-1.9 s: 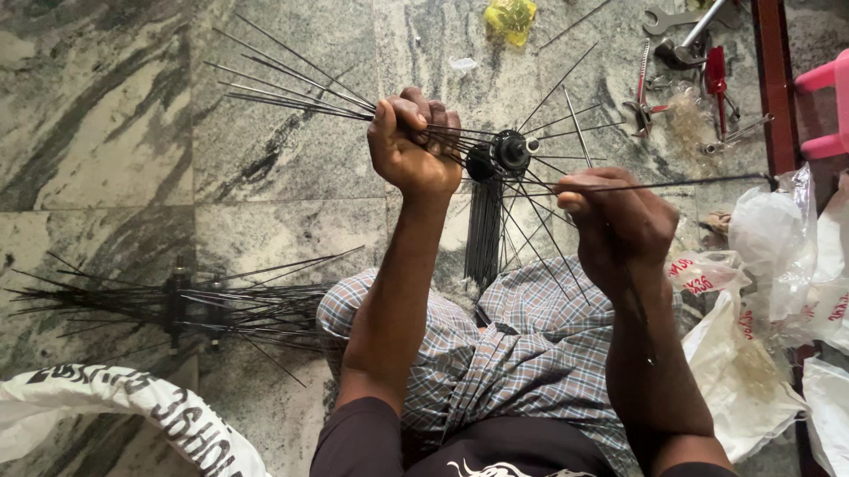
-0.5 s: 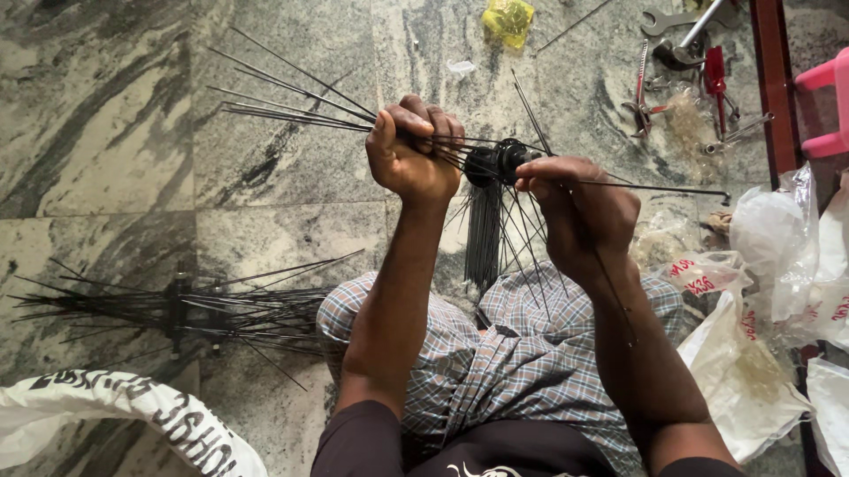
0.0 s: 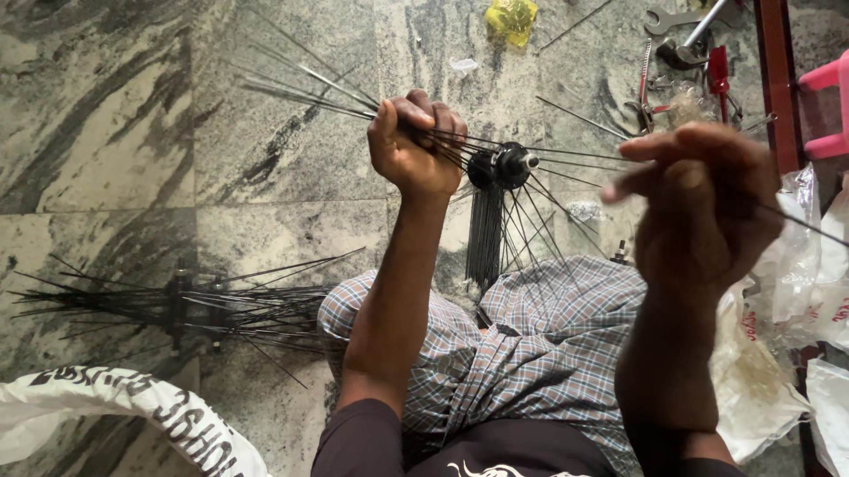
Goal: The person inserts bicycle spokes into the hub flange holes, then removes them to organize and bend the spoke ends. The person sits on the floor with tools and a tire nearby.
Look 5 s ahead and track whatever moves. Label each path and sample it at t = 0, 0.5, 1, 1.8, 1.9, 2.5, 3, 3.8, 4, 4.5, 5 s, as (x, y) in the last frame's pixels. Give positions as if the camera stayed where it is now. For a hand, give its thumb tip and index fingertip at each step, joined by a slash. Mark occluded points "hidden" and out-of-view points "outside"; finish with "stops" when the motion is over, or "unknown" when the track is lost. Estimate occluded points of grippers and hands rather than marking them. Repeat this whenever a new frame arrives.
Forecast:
black bicycle hub with spokes: (500, 167) (501, 188) (506, 190) (509, 188) (509, 188) (509, 189) (510, 189) (508, 188) (510, 187) (495, 174) (498, 165)
few thin black spokes: (736, 196) (747, 206) (669, 199) (647, 179) (647, 180) (650, 178) (602, 163) (702, 210) hidden hidden hidden
left hand: (379, 106)/(419, 128) (402, 84)/(438, 118) (414, 97)/(444, 122) (419, 103)/(447, 127) (420, 103)/(448, 128) (418, 107)/(448, 129) (418, 105)/(448, 127) (407, 102)/(439, 131) (406, 100)/(440, 132) (419, 109)/(443, 129) (419, 111)/(443, 129)
right hand: (695, 171)/(692, 144) (744, 222)/(700, 160) (630, 204)/(592, 167) (575, 172)/(558, 156) (570, 171)/(557, 153) (575, 172)/(559, 157) (528, 172)/(539, 151) (738, 221)/(730, 178) (661, 173)/(661, 144) (635, 145)/(640, 135) (499, 209)/(526, 199)

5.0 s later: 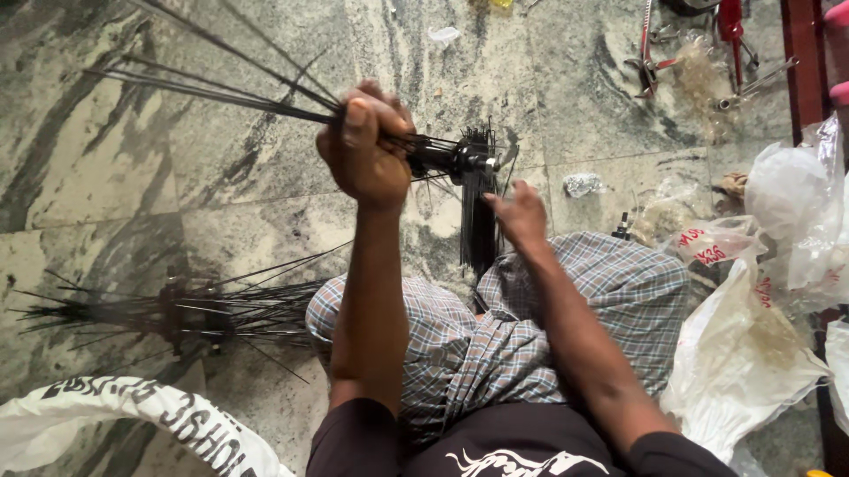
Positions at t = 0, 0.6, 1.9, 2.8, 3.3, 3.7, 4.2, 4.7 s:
black bicycle hub with spokes: (448, 159) (443, 159) (453, 174) (460, 167) (460, 168) (464, 170) (463, 173) (462, 178)
bunch of black spokes: hidden (520, 201) (679, 115) (661, 228) (659, 233) (642, 231) (615, 213) (617, 220)
left hand: (355, 107)/(386, 123) (307, 90)/(353, 118) (330, 83)/(372, 117) (346, 96)/(387, 121) (347, 96)/(388, 122) (351, 97)/(394, 124) (350, 91)/(387, 118) (344, 84)/(384, 117)
right hand: (483, 191)/(513, 178) (525, 168)/(521, 175) (656, 138)/(646, 139) (648, 230)/(628, 197) (639, 234)/(619, 204) (620, 229)/(601, 201) (560, 204)/(558, 180) (559, 205)/(560, 191)

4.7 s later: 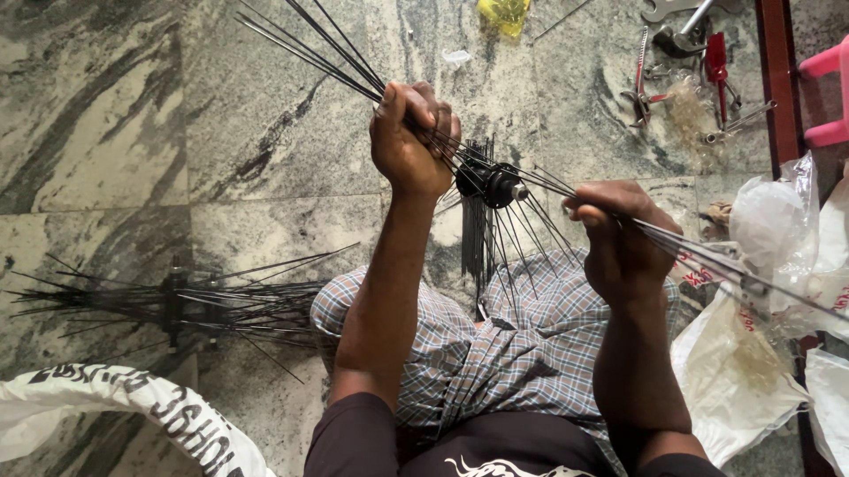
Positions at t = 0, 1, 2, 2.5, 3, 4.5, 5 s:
black bicycle hub with spokes: (487, 182) (486, 190) (488, 189) (488, 191) (488, 194) (498, 199) (495, 207)
bunch of black spokes: (637, 223) (635, 151) (622, 190) (645, 260) (714, 202) (599, 178) (565, 151)
left hand: (384, 87)/(417, 121) (392, 80)/(419, 118) (394, 80)/(419, 117) (392, 79)/(417, 116) (392, 80)/(420, 118) (440, 88)/(453, 131) (469, 89)/(478, 126)
right hand: (583, 207)/(583, 195) (613, 157)/(609, 142) (630, 195)/(608, 165) (647, 299)/(604, 239) (738, 189)/(693, 184) (562, 171)/(552, 159) (545, 151)/(524, 136)

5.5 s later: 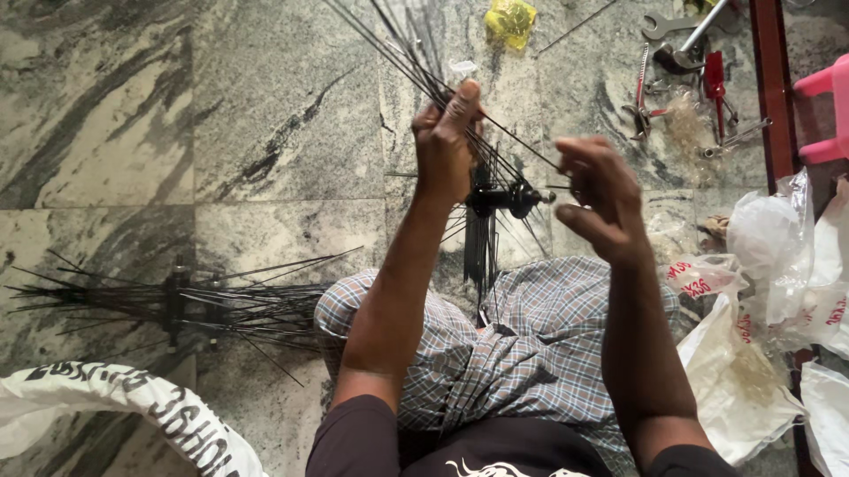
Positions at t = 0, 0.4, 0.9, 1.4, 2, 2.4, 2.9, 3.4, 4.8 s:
black bicycle hub with spokes: (504, 199) (500, 202) (488, 185) (478, 188) (474, 180) (484, 180) stops
bunch of black spokes: (599, 159) (616, 163) (634, 166) (609, 191) (736, 202) (687, 220) (672, 214) (643, 232) (673, 238)
left hand: (482, 107)/(487, 110) (474, 99)/(479, 129) (393, 82)/(425, 120) (378, 81)/(416, 123) (359, 73)/(404, 113) (381, 74)/(419, 113) (378, 80)/(421, 120) (379, 80)/(422, 119) (373, 74)/(411, 112)
right hand: (560, 203)/(559, 151) (524, 147)/(513, 130) (637, 150)/(638, 141) (595, 175)/(596, 174) (703, 202)/(693, 201) (684, 208)/(665, 210) (647, 211)/(633, 182) (593, 217)/(581, 193) (634, 235)/(605, 208)

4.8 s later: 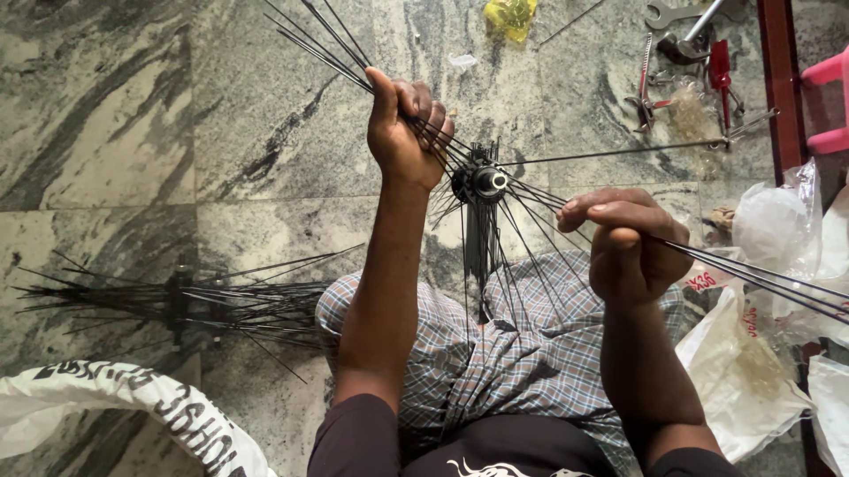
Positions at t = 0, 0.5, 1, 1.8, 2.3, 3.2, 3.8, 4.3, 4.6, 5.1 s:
black bicycle hub with spokes: (479, 183) (481, 183) (483, 181) (481, 177) (485, 178) (487, 168) (486, 176) (485, 180) (486, 177) (483, 171)
bunch of black spokes: (670, 244) (662, 224) (609, 199) (672, 181) (729, 214) (672, 238) (710, 196) (681, 164) (676, 152) hidden
right hand: (629, 241)/(600, 212) (599, 214)/(576, 196) (534, 174)/(541, 165) (656, 184)/(683, 142) (716, 202)/(728, 175) (655, 233)/(642, 195) (685, 197)/(666, 171) (642, 164)/(628, 147) (628, 150)/(608, 139) (537, 149)/(542, 123)

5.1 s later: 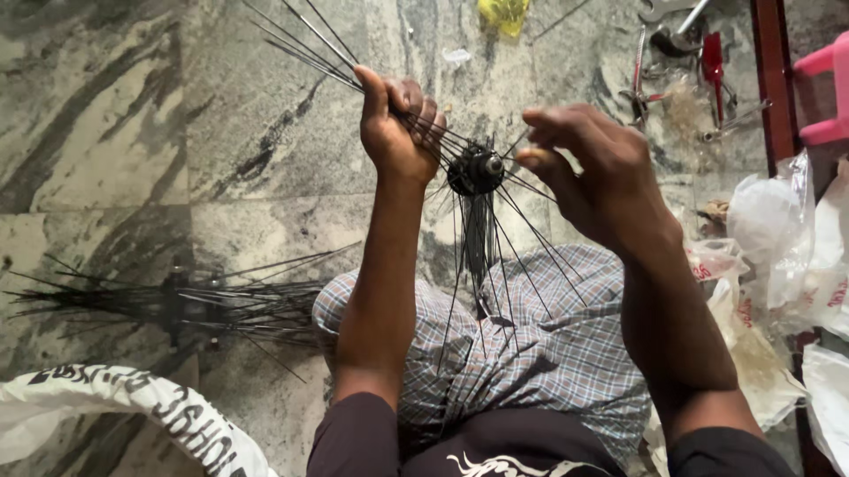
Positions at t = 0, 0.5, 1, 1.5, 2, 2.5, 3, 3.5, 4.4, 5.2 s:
black bicycle hub with spokes: (476, 171) (463, 167) (478, 161) (473, 147) (476, 144) (480, 146) (485, 139) (486, 144) (487, 146) (494, 147)
bunch of black spokes: hidden hidden hidden hidden (513, 213) (630, 188) (718, 194) (691, 198) (715, 149) (670, 153)
left hand: (351, 74)/(393, 111) (322, 81)/(373, 113) (334, 89)/(386, 115) (321, 96)/(377, 113) (326, 98)/(381, 115) (331, 102)/(382, 117) (334, 99)/(386, 114) (336, 100)/(388, 115) stops
right hand: (528, 147)/(533, 122) (600, 175)/(589, 188) (485, 205)/(497, 210) (484, 198)/(493, 207) (503, 189)/(509, 202) (640, 159)/(640, 164) (699, 196)/(674, 175) (675, 204)/(662, 174) (661, 153)/(632, 148) (591, 146)/(572, 143)

